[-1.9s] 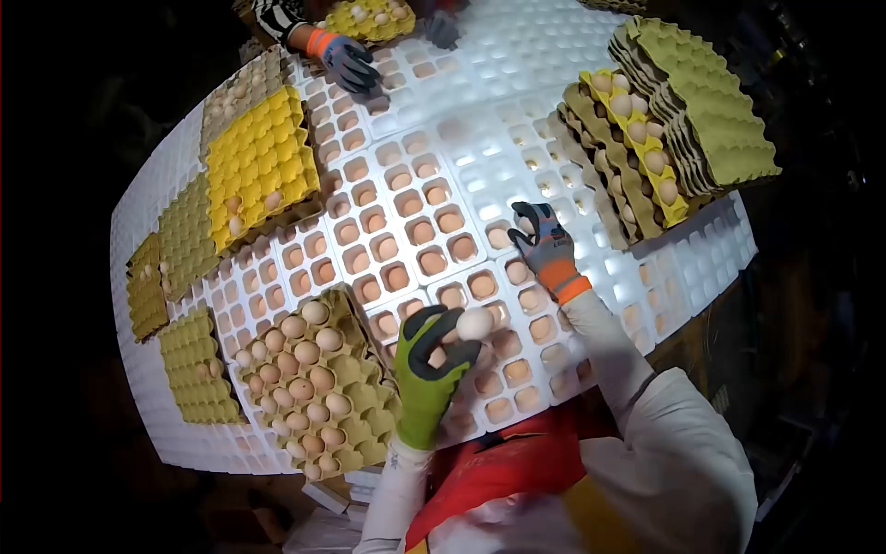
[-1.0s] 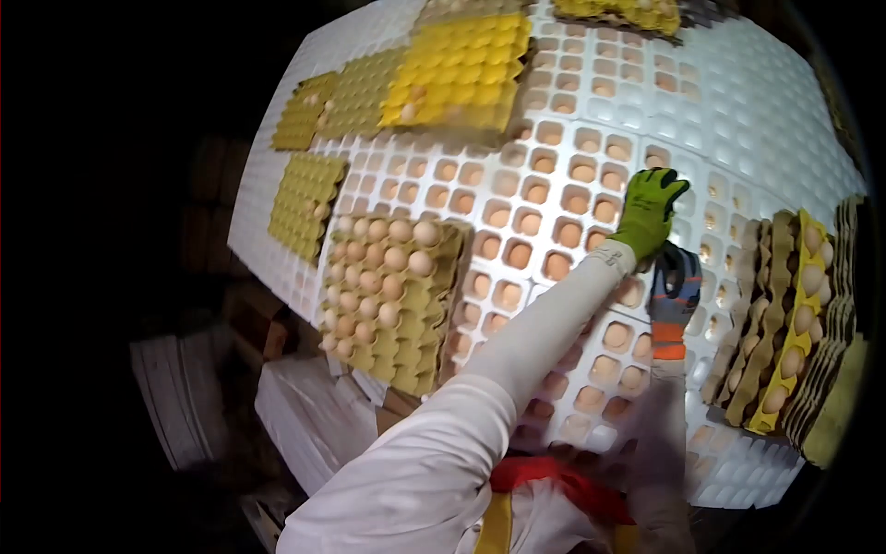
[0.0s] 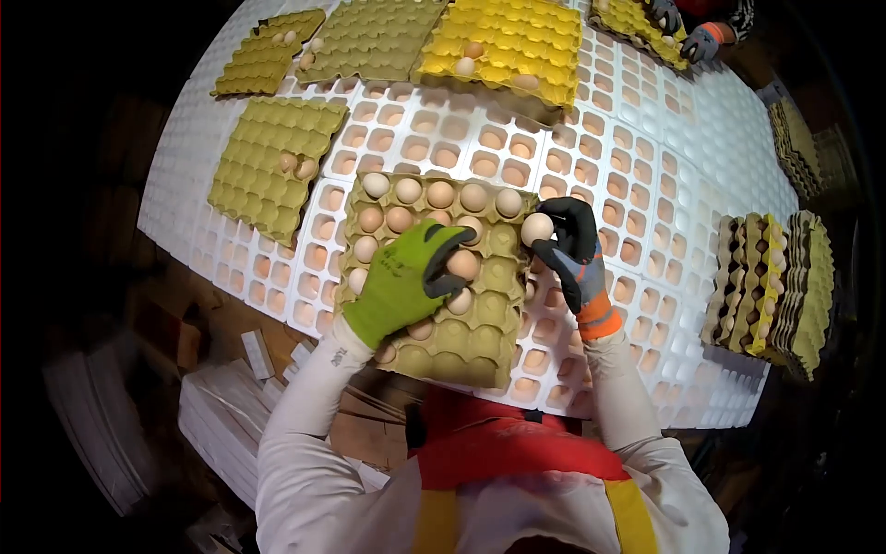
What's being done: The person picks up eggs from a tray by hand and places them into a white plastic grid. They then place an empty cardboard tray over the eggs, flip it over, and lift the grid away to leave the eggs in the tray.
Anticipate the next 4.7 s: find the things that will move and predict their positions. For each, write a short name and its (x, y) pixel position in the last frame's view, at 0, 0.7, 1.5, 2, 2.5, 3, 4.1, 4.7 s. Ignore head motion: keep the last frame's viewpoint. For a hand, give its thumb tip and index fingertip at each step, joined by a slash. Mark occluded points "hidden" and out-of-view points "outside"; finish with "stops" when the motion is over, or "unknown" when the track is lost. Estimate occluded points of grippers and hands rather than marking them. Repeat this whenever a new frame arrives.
egg: (475, 198) (508, 201) (695, 230) hidden hidden hidden hidden hidden
egg: (469, 227) (419, 176) (573, 177) hidden hidden hidden hidden hidden
egg: (458, 299) (458, 299) (458, 299) (458, 299) (458, 299) (458, 299) (497, 277) hidden
egg: (439, 220) (439, 220) (439, 220) (439, 220) (439, 220) (439, 220) (439, 220) (488, 251)
left hand: (448, 273)/(459, 239) (416, 189)/(420, 165) (567, 187)/(572, 168) (699, 189)/(705, 182) (713, 200)/(714, 186) (676, 246)/(686, 227) (427, 279)/(428, 252) (385, 223)/(387, 202)
right hand: (526, 244)/(539, 215) (513, 226)/(517, 191) (697, 236)/(693, 234) (710, 230)/(713, 218) (715, 187)/(719, 178) (689, 249)/(688, 237) (492, 308)/(494, 262) (498, 253)/(485, 253)

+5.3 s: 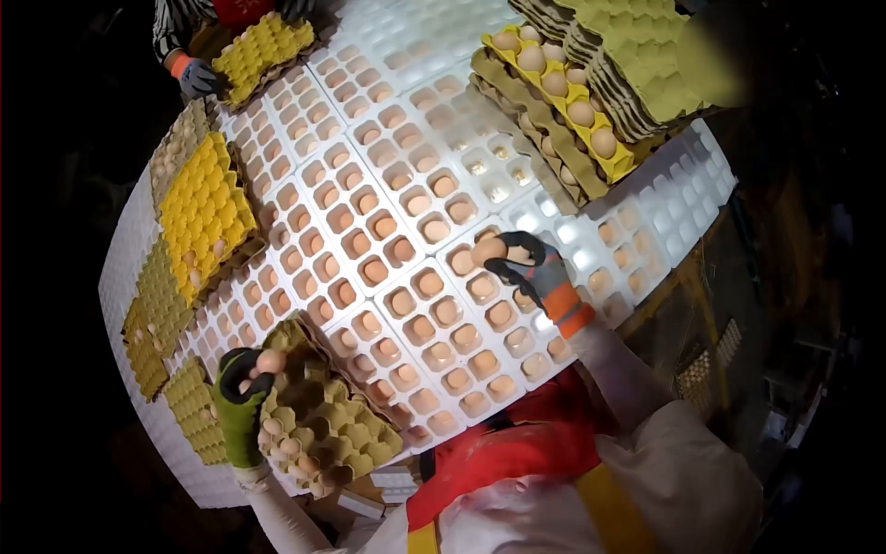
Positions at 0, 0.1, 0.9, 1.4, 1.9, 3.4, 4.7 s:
stack of empty olive cardboard trays: (630, 55) (630, 55) (630, 55) (630, 55) (630, 55) (669, 28) (710, 368)
egg: (489, 252) (494, 217) hidden hidden hidden hidden hidden
left hand: (276, 380)/(265, 361) (328, 338)/(316, 312) (448, 127)/(444, 112) (532, 172)/(525, 147) (451, 360)/(441, 343) (633, 69)/(601, 34) (749, 341)/(756, 317)
right hand: (495, 260)/(495, 248) (501, 231)/(508, 201) (494, 177)/(488, 145) (574, 270)/(574, 241) (534, 260)/(524, 238) (737, 86)/(724, 63) (710, 411)/(704, 406)

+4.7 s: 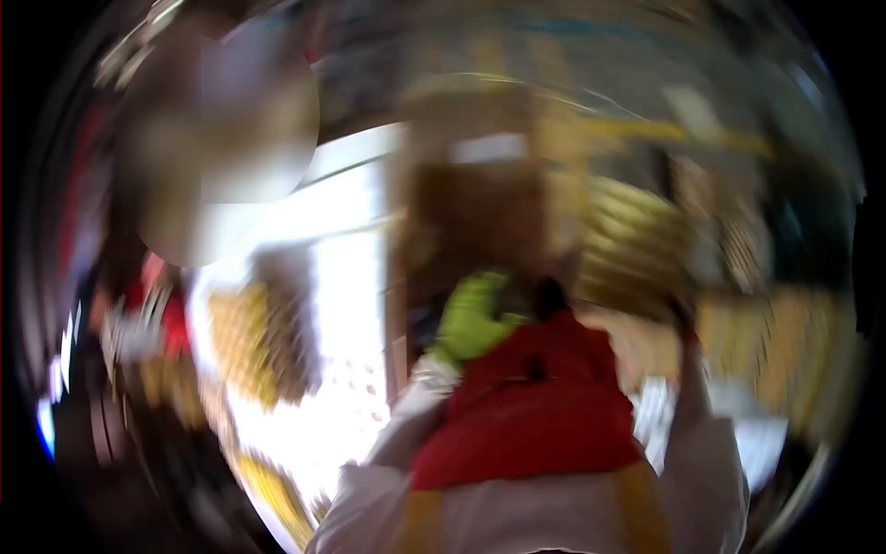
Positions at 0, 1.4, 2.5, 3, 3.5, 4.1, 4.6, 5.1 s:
white foam egg grid: hidden (336, 212) (490, 158) (356, 79) (331, 163) (326, 165) (338, 162) (338, 162)
egg: hidden hidden hidden hidden (243, 302) (243, 302) (243, 302) (218, 289)
egg: hidden hidden hidden hidden (245, 343) (245, 343) (245, 343) (233, 370)
left hand: (513, 315)/(500, 273) (336, 263)/(319, 252) (361, 132)/(353, 135) (334, 136)/(326, 125) (280, 279)/(281, 282) (289, 286)/(283, 285) (243, 356)/(226, 351) (229, 368)/(220, 369)
right hand: (677, 290)/(673, 284) (356, 188)/(345, 166) (495, 168)/(493, 164) (361, 76)/(351, 74) (337, 181)/(326, 181) (302, 165)/(286, 147) (245, 247)/(231, 247) (227, 311)/(216, 306)

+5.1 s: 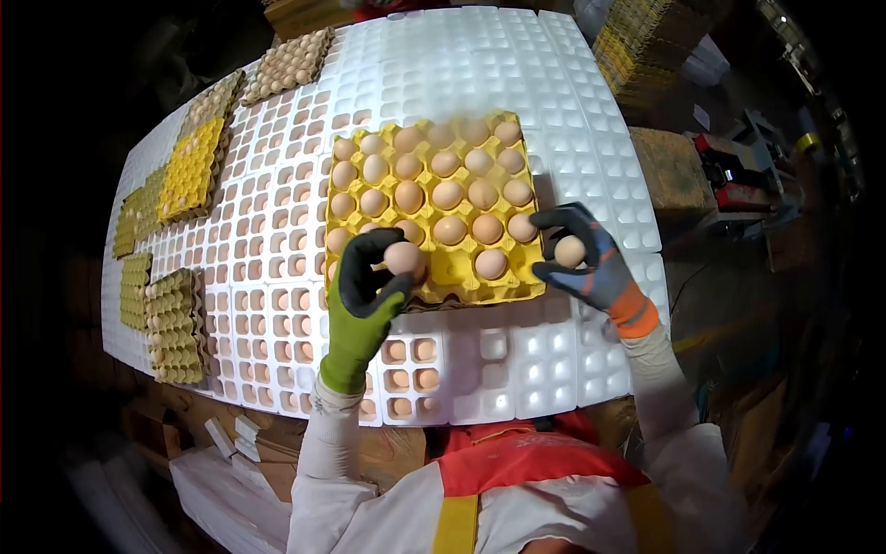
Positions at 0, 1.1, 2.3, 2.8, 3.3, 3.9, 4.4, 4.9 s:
egg: (569, 251) (626, 315) hidden hidden hidden hidden hidden hidden
egg: (490, 263) (609, 298) hidden hidden hidden hidden hidden hidden
egg: (522, 227) (601, 281) hidden hidden hidden hidden hidden hidden
egg: (518, 193) (518, 193) (518, 193) (518, 193) (493, 174) hidden hidden hidden
egg: (482, 194) (482, 194) (482, 194) (482, 194) (450, 190) hidden hidden hidden
egg: (478, 162) (478, 162) (478, 162) (478, 162) (478, 162) (478, 162) (511, 157) (620, 242)
left hand: (416, 279)/(404, 239) (504, 241)/(510, 215) (626, 175)/(629, 152) (656, 267)/(662, 235) (447, 200)/(453, 168) (445, 170)/(446, 146) (466, 158)/(473, 129) (580, 203)/(577, 170)
right hand: (531, 277)/(534, 231) (628, 274)/(601, 284) (636, 178)/(640, 162) (622, 164)/(620, 151) (504, 184)/(492, 161) (521, 209)/(522, 173) (517, 171)/(517, 140) (638, 235)/(621, 238)

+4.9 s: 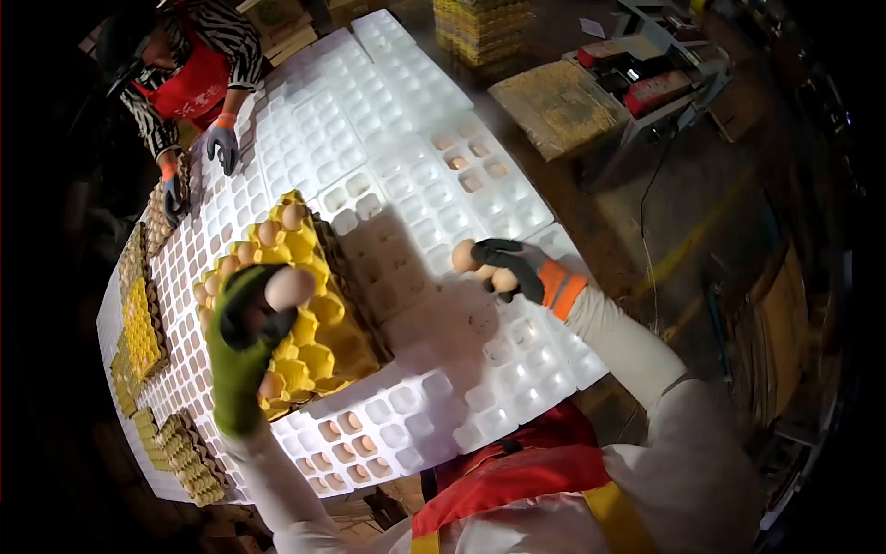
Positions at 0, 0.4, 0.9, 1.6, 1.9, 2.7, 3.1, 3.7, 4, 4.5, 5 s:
egg: (255, 355) (255, 355) (255, 355) (255, 355) (255, 355) (256, 356) (231, 337) (261, 360) (305, 388) (380, 438) hidden
egg: (238, 366) (238, 366) (238, 366) (238, 366) (238, 366) (238, 366) (238, 366) (217, 347) (260, 359) (334, 417) (568, 274)
egg: (236, 401) (236, 401) (236, 401) (236, 401) (236, 401) hidden hidden hidden (198, 406) (212, 375) (541, 298)
left hand: (304, 309)/(294, 270) (496, 209)/(489, 191) (502, 226)/(498, 210) (460, 396)/(462, 372) (322, 467)/(304, 450) (242, 414)/(236, 403) (242, 409)/(237, 405) (234, 417)/(222, 399) (197, 410)/(187, 388) (206, 392)/(200, 372) (545, 311)/(543, 286)
right hand: (477, 243)/(468, 250) (526, 193)/(525, 176) (548, 226)/(542, 210) (561, 215)/(564, 202) (550, 246)/(551, 228) (254, 378)/(232, 352) (216, 369)/(209, 351) (211, 350)/(214, 343) (256, 351)/(252, 362) (345, 406)/(334, 417) (582, 290)/(583, 265)

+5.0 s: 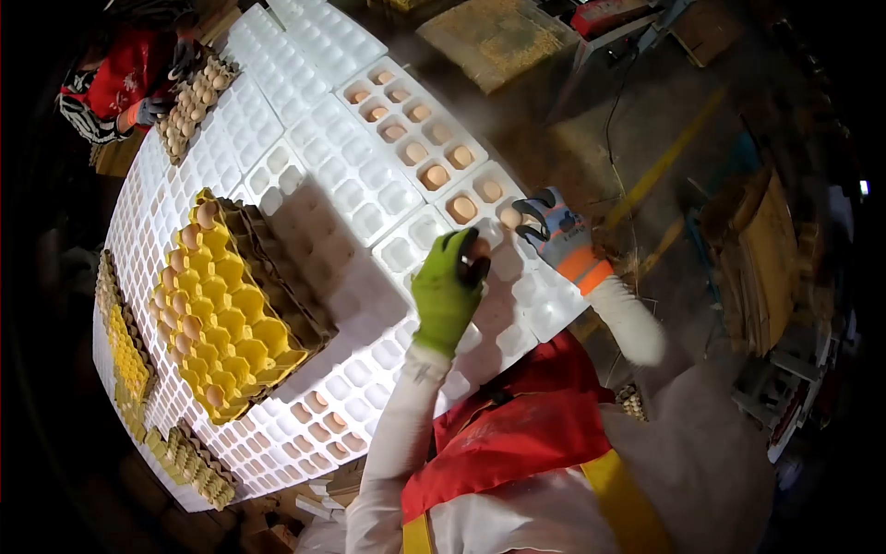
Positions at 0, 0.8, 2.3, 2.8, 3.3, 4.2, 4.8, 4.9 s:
egg: (189, 327) (189, 327) (189, 327) (221, 334) hidden hidden hidden hidden
pale egg: (170, 316) (170, 316) (170, 316) (150, 354) (459, 356) hidden hidden hidden
egg: (178, 302) (178, 302) (178, 302) (221, 308) (588, 264) hidden hidden hidden
left hand: (479, 265)/(472, 237) (420, 351)/(413, 327) (140, 357)/(129, 333) (150, 378)/(140, 346) (462, 380)/(450, 342) (479, 366)/(458, 336) (404, 412)/(388, 388) (359, 426)/(340, 406)
right hand: (529, 232)/(527, 204) (526, 254)/(521, 242) (182, 320)/(167, 297) (213, 322)/(216, 309) (596, 274)/(593, 256) (534, 350)/(531, 323) (479, 290)/(474, 265) (475, 273)/(481, 230)

